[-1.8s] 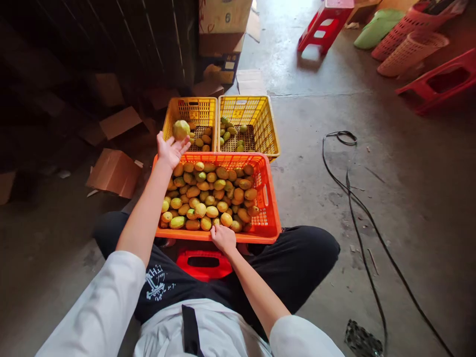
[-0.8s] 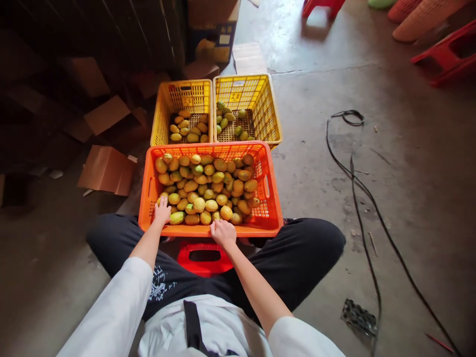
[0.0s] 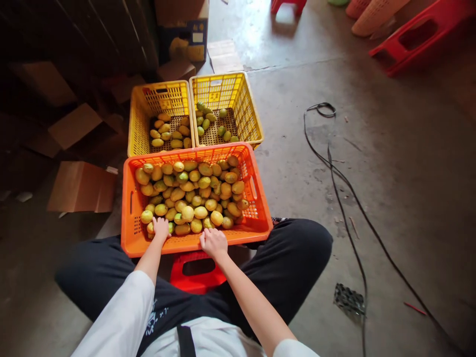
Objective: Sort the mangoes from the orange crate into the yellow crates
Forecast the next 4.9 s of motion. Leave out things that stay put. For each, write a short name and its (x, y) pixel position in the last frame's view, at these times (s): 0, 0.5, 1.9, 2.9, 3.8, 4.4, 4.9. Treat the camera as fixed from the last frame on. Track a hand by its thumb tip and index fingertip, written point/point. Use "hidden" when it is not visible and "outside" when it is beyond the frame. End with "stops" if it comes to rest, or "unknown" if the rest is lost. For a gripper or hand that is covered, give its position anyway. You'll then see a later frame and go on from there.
large green mango: (169, 228) (171, 228) (191, 226) (179, 229) (186, 233) stops
yellow mango: hidden hidden (214, 216) (207, 232) (208, 237) stops
left hand: (169, 236)/(169, 224) (171, 235)/(168, 225) (195, 232)/(183, 223) (171, 233)/(174, 226) (180, 235)/(181, 225) (173, 230)/(179, 228) (181, 232)/(180, 227)
right hand: (204, 233)/(204, 236) (203, 232)/(204, 236) (213, 223)/(215, 210) (204, 231)/(207, 220) (201, 232)/(209, 224) (210, 227)/(204, 227) (207, 231)/(210, 222)

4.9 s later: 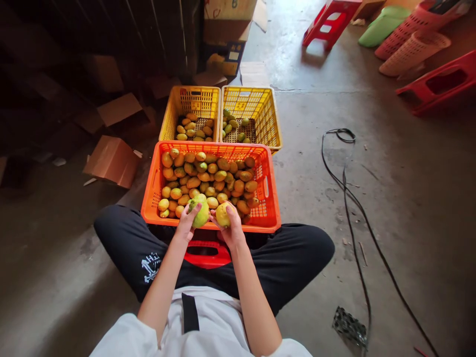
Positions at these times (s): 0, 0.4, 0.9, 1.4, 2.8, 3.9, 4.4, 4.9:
left hand: (202, 201)/(198, 202) (195, 199)/(197, 201) (195, 197)/(201, 200) (199, 201)/(197, 202) (190, 195)/(198, 197) (195, 196)/(205, 197) (192, 199)/(197, 200) (190, 198)/(199, 200)
right hand: (225, 205)/(226, 202) (226, 204)/(223, 205) (229, 201)/(223, 200) (234, 200)/(225, 201) (228, 200)/(225, 203) (233, 203)/(226, 202) (225, 203)/(224, 204) (235, 204)/(227, 202)

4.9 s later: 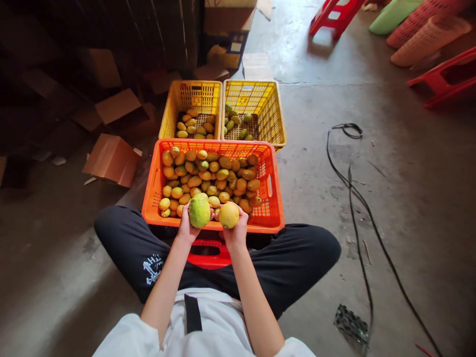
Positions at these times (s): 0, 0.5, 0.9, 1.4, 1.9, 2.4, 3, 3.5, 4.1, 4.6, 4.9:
left hand: (191, 199)/(200, 200) (193, 197)/(203, 200) (198, 201)/(205, 201) (197, 202)/(203, 206) (202, 201)/(203, 204) (193, 201)/(206, 202) (196, 199)/(204, 203) (195, 198)/(203, 200) (192, 201)/(206, 200) (204, 204)/(207, 203) (200, 200)/(209, 202)
right hand: (238, 205)/(229, 203) (229, 203)/(224, 202) (222, 206)/(226, 202) (233, 206)/(227, 202) (232, 203)/(232, 201) (231, 205)/(224, 204) (235, 202)/(225, 203) (227, 205)/(228, 201) (235, 204)/(228, 203) (227, 207)/(227, 203) (235, 205)/(229, 202)

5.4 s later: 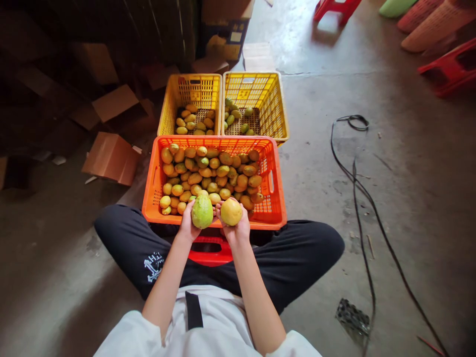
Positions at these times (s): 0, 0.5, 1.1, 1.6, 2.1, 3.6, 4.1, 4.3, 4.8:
left hand: (195, 199)/(207, 200) (197, 197)/(204, 198) (194, 197)/(203, 197) (193, 196)/(205, 195) (194, 196)/(203, 199) (192, 196)/(203, 197) (196, 194)/(205, 199) (205, 199)/(206, 202) (196, 197)/(201, 199)
right hand: (238, 201)/(229, 199) (231, 201)/(228, 200) (232, 201)/(232, 202) (233, 199)/(228, 201) (228, 200)/(226, 203) (230, 199)/(220, 204) (222, 203)/(224, 202) (219, 204)/(225, 201) (224, 201)/(221, 205)

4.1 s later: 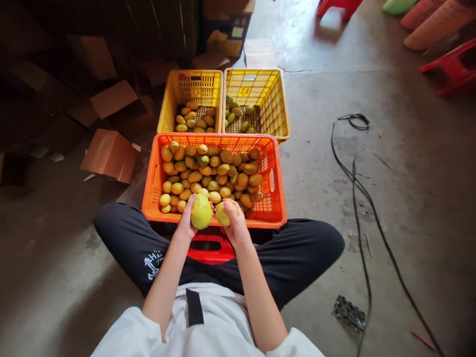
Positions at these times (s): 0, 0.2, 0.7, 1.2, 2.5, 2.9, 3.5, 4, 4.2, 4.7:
left hand: (196, 192)/(205, 197) (206, 197)/(206, 200) (196, 195)/(202, 197) (197, 194)/(207, 197) (196, 193)/(208, 195) (204, 198)/(205, 197) (204, 197)/(206, 196) (201, 197)/(207, 196) stops
right hand: (223, 201)/(225, 200) (220, 202)/(226, 199) (225, 199)/(222, 203) (232, 197)/(223, 202) (238, 199)/(227, 200) (240, 196)/(230, 200) (232, 200)/(229, 198) (237, 198)/(231, 193) (237, 199)/(231, 194) (232, 198)/(231, 195)

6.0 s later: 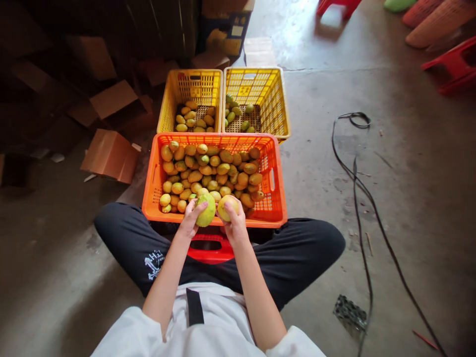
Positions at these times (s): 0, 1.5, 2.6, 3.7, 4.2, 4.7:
left hand: (207, 200)/(204, 199) (205, 197)/(208, 199) (202, 197)/(207, 198) (196, 194)/(207, 197) (206, 198)/(206, 197) (198, 196)/(207, 198)
right hand: (224, 201)/(229, 197) (224, 201)/(231, 199) (238, 201)/(229, 198) (237, 198)/(227, 200) (239, 196)/(227, 198) (228, 199)/(230, 200)

